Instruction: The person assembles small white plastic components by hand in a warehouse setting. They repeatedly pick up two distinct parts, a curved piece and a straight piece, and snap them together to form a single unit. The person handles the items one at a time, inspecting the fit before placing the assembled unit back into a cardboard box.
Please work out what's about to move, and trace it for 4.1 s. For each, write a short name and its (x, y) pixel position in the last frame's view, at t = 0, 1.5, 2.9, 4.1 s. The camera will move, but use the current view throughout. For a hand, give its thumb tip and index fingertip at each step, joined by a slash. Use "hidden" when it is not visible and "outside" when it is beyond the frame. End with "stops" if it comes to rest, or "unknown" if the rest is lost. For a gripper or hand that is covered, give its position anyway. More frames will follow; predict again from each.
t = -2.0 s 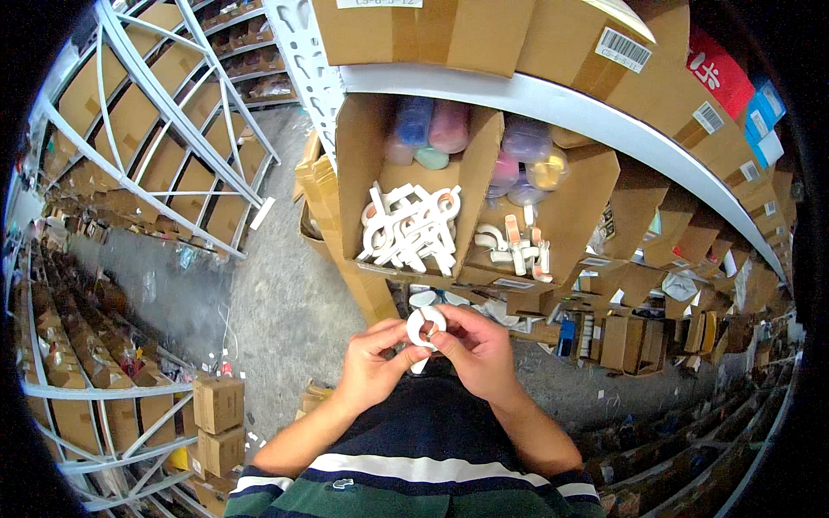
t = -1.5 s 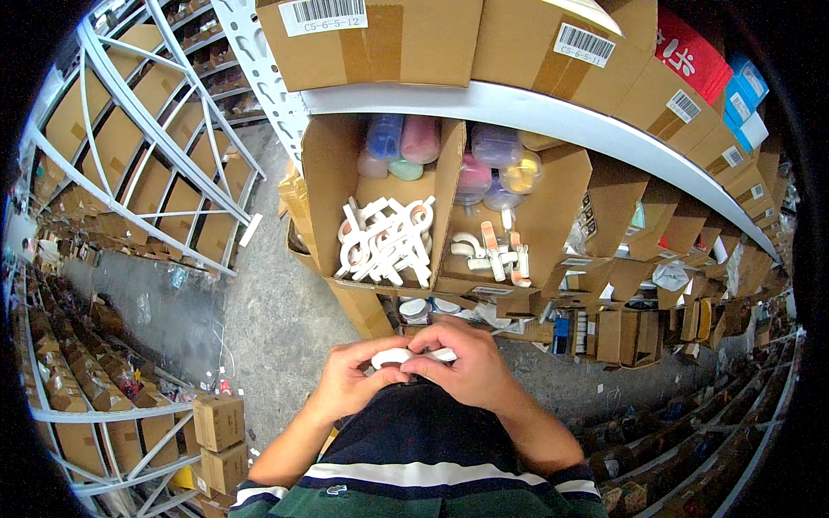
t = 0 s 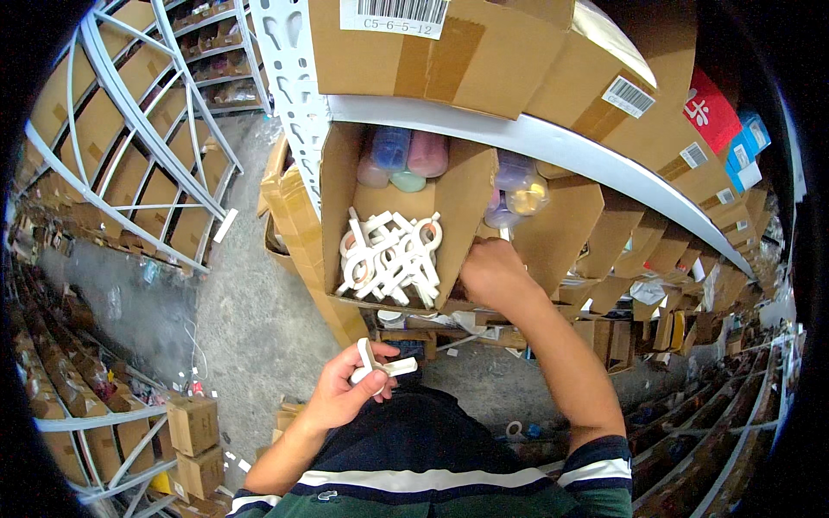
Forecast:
white plastic clamp: (380, 365) (393, 376) (391, 386) (391, 399)
thin metal spring: hidden (443, 364) (407, 377) (409, 378)
left hand: (383, 373)/(392, 352) (402, 390)/(405, 358) (381, 396)/(391, 374) (380, 404)/(384, 384)
right hand: (470, 278)/(472, 273) (451, 361)/(449, 351) (406, 367)/(405, 353) (407, 399)/(404, 385)

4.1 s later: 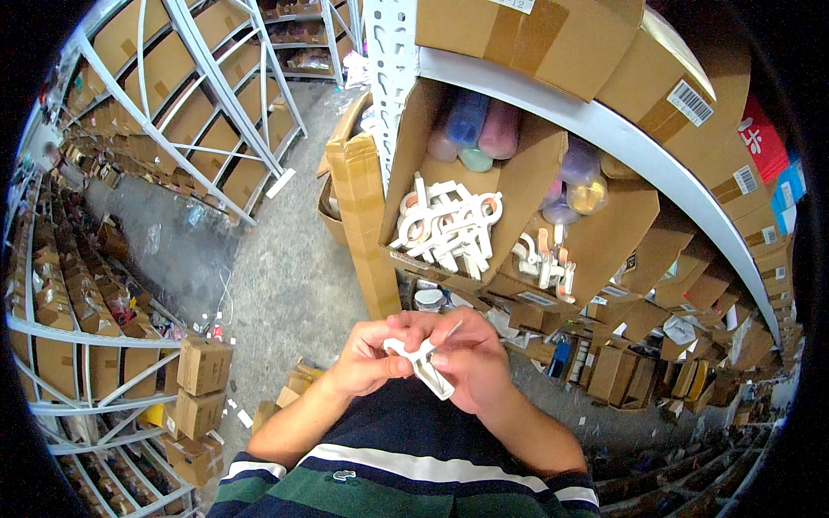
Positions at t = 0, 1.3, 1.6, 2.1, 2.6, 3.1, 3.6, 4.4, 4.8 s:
white plastic clamp: (420, 360) (424, 342) (425, 334) (424, 331) (418, 337) (412, 345) (416, 341) (403, 334) (403, 342)
left hand: (406, 364)/(415, 345) (413, 345)/(424, 319) (413, 340)/(421, 314) (415, 335)/(428, 313) (411, 340)/(422, 327) (407, 331)/(410, 310) (417, 319)/(421, 309) (409, 309)/(417, 308) (407, 319)/(415, 320)
right hand: (437, 362)/(438, 345) (443, 336)/(443, 317) (437, 329)/(442, 304) (430, 329)/(436, 297) (424, 333)/(423, 308) (409, 339)/(401, 319) (409, 328)/(393, 319) (400, 325)/(382, 321) (398, 334)/(384, 329)

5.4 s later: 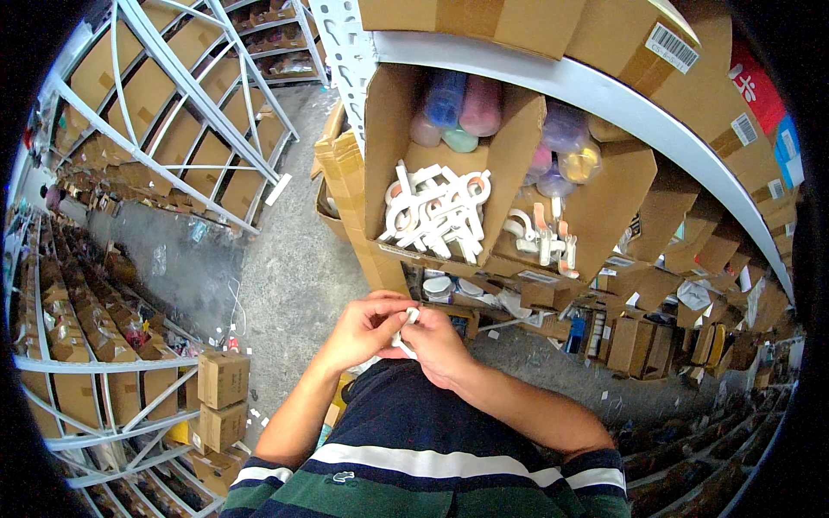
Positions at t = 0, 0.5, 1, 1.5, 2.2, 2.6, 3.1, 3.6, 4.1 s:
white plastic clamp: (404, 335) (403, 337) (406, 324) (400, 315) (423, 306) (426, 316) (420, 274) (450, 150) (450, 164)
left hand: (405, 316)/(413, 309) (396, 323)/(403, 312) (390, 324)/(390, 282) (381, 310)/(384, 291) (407, 361)/(397, 286) (411, 345)/(412, 296) (420, 300)/(406, 263) (439, 164)/(421, 151) (447, 174)/(425, 153)
right hand: (396, 323)/(381, 311) (389, 328)/(380, 319) (409, 324)/(389, 302) (436, 351)/(424, 283) (454, 333)/(451, 288) (439, 348)/(451, 285) (486, 334)/(517, 276) (516, 346)/(530, 317) (520, 339)/(527, 320)

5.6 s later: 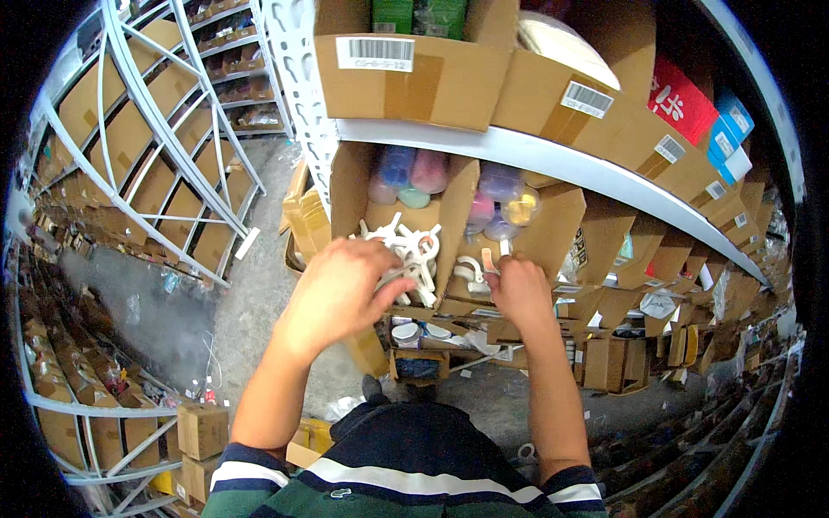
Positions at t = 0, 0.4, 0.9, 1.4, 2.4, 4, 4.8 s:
white clamp half with orange pad: (491, 268) (505, 248) (451, 382) (423, 360) (422, 367) (495, 300) (340, 335)
white clamp half with orange pad: (470, 265) (470, 265) (470, 265) (470, 265) (470, 265) (533, 337) (418, 333)
left hand: (407, 285)/(392, 270) (371, 329)/(367, 316) (422, 379)/(440, 354) (402, 367)/(401, 352) (403, 377)/(399, 364) (486, 281)/(495, 269) (294, 328)/(316, 316)
right hand: (493, 279)/(503, 272) (508, 262)/(516, 250) (454, 378)/(453, 362) (510, 272)/(509, 269) (530, 351)/(533, 352) (547, 364)/(535, 356) (387, 360)/(381, 343)

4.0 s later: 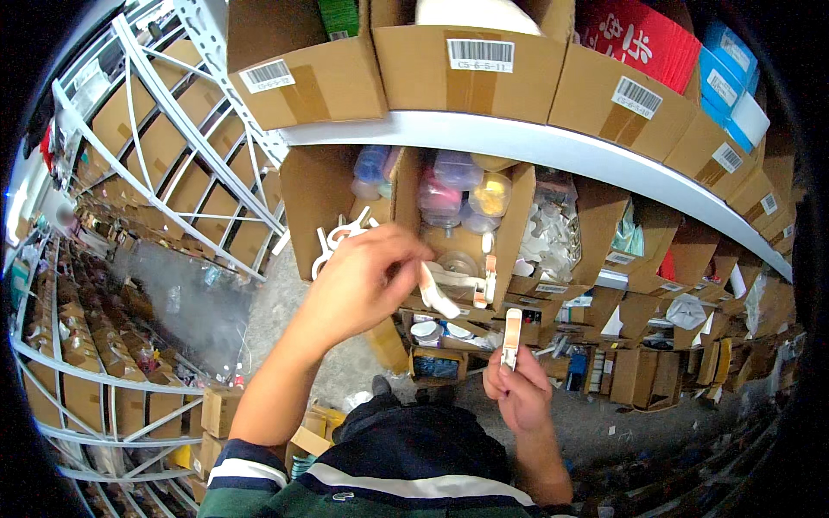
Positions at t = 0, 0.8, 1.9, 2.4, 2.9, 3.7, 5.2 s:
white clamp half with orange pad: (435, 291) (284, 313) (287, 344) (280, 353) (282, 357) (306, 343) (305, 365)
white clamp half with orange pad: (512, 339) (377, 322) (354, 351) (361, 355) (354, 365) (337, 333) (331, 355)
left hand: (413, 269)/(425, 257) (253, 303)/(275, 296) (299, 352)/(289, 333) (296, 360)/(280, 342) (297, 362)/(283, 345) (309, 347)/(303, 303) (303, 360)/(298, 337)
right hand: (502, 370)/(493, 359) (331, 341)/(331, 325) (316, 353)/(307, 331) (321, 348)/(309, 328) (314, 354)/(309, 339) (322, 343)/(323, 325) (313, 355)/(301, 348)

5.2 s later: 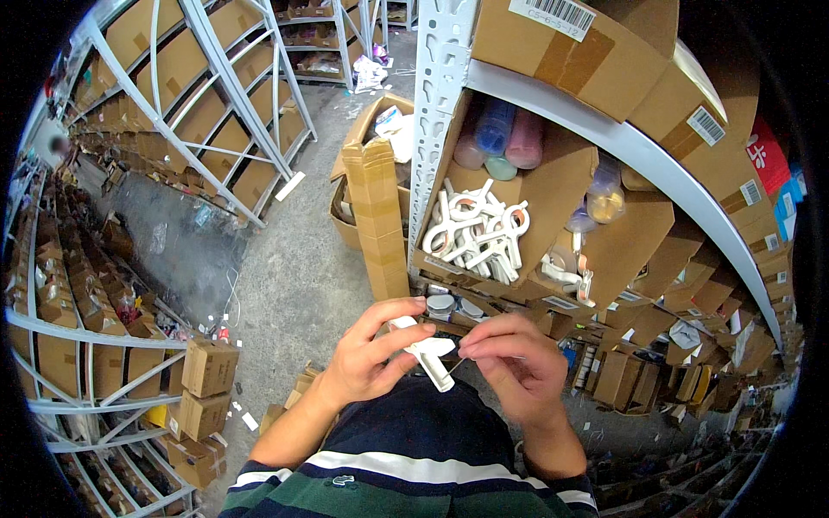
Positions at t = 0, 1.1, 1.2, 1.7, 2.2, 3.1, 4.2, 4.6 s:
white clamp half with orange pad: (429, 361) (443, 357) (443, 357) (443, 359) (442, 364) (442, 373) (440, 355) (445, 365)
white clamp half with orange pad: (427, 342) (445, 332) (445, 333) (447, 336) (444, 340) (446, 347) (442, 329) (448, 337)
thin metal spring: (457, 364) (457, 337) (454, 342) (454, 348) (454, 354) hidden hidden hidden
left hand: (414, 353)/(430, 328) (434, 352)/(445, 323) (432, 351)/(443, 323) (432, 355)/(440, 327) (433, 362)/(440, 333) (433, 367)/(442, 338) (442, 358)/(444, 325) (441, 360)/(444, 336)
right hand: (476, 357)/(469, 350) (456, 337)/(455, 308) (451, 338)/(446, 311) (447, 343)/(441, 316) (460, 347)/(465, 327) (449, 357)/(438, 322) (445, 343)/(423, 303) (446, 350)/(426, 321)

